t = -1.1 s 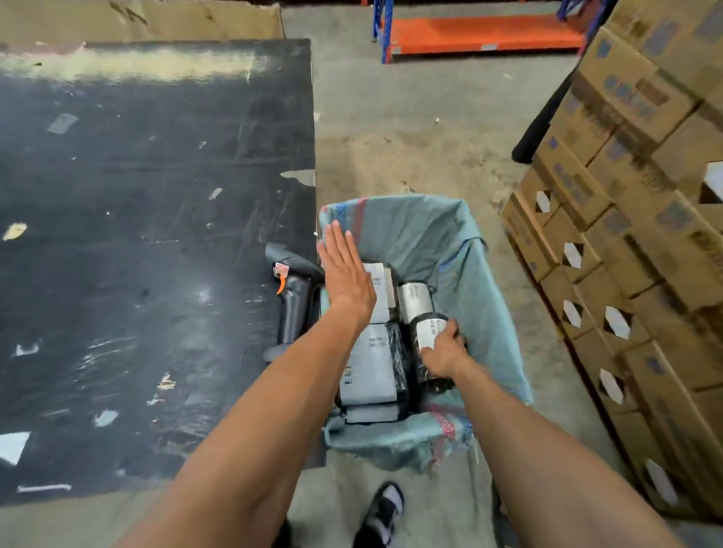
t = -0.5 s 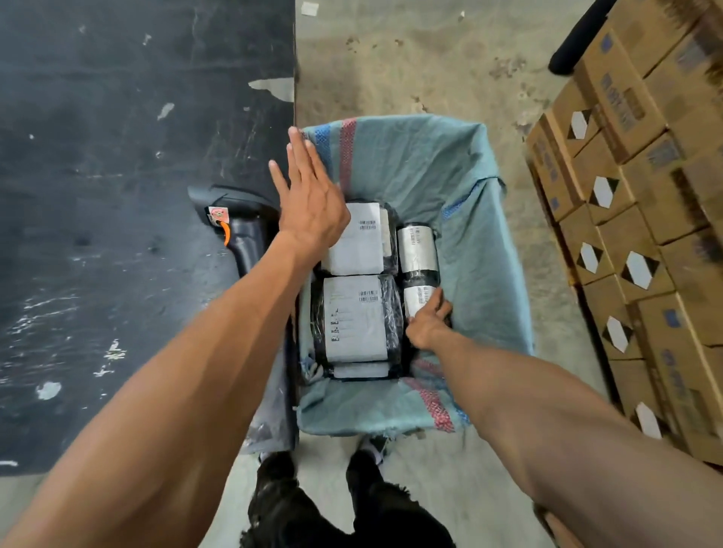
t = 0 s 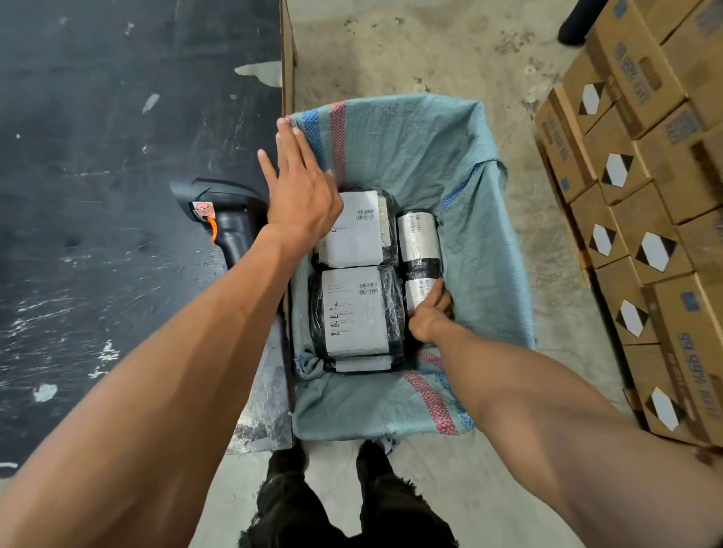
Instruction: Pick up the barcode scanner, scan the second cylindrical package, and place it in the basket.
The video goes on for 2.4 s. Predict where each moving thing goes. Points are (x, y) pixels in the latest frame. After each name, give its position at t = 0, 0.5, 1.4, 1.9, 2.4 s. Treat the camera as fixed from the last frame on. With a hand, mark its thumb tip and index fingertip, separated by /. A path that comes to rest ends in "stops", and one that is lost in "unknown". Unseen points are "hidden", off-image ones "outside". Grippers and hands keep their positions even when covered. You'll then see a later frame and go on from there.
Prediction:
black barcode scanner with orange trigger: (232, 226) (232, 226) (210, 227) (150, 237) (200, 193)
left hand: (324, 172)/(290, 134) (334, 176)/(297, 137) (85, 268)/(62, 228) stops
right hand: (415, 324)/(443, 282) (421, 261)/(454, 235) (210, 248)/(251, 197) (149, 242)/(191, 206) (197, 199)/(249, 170)

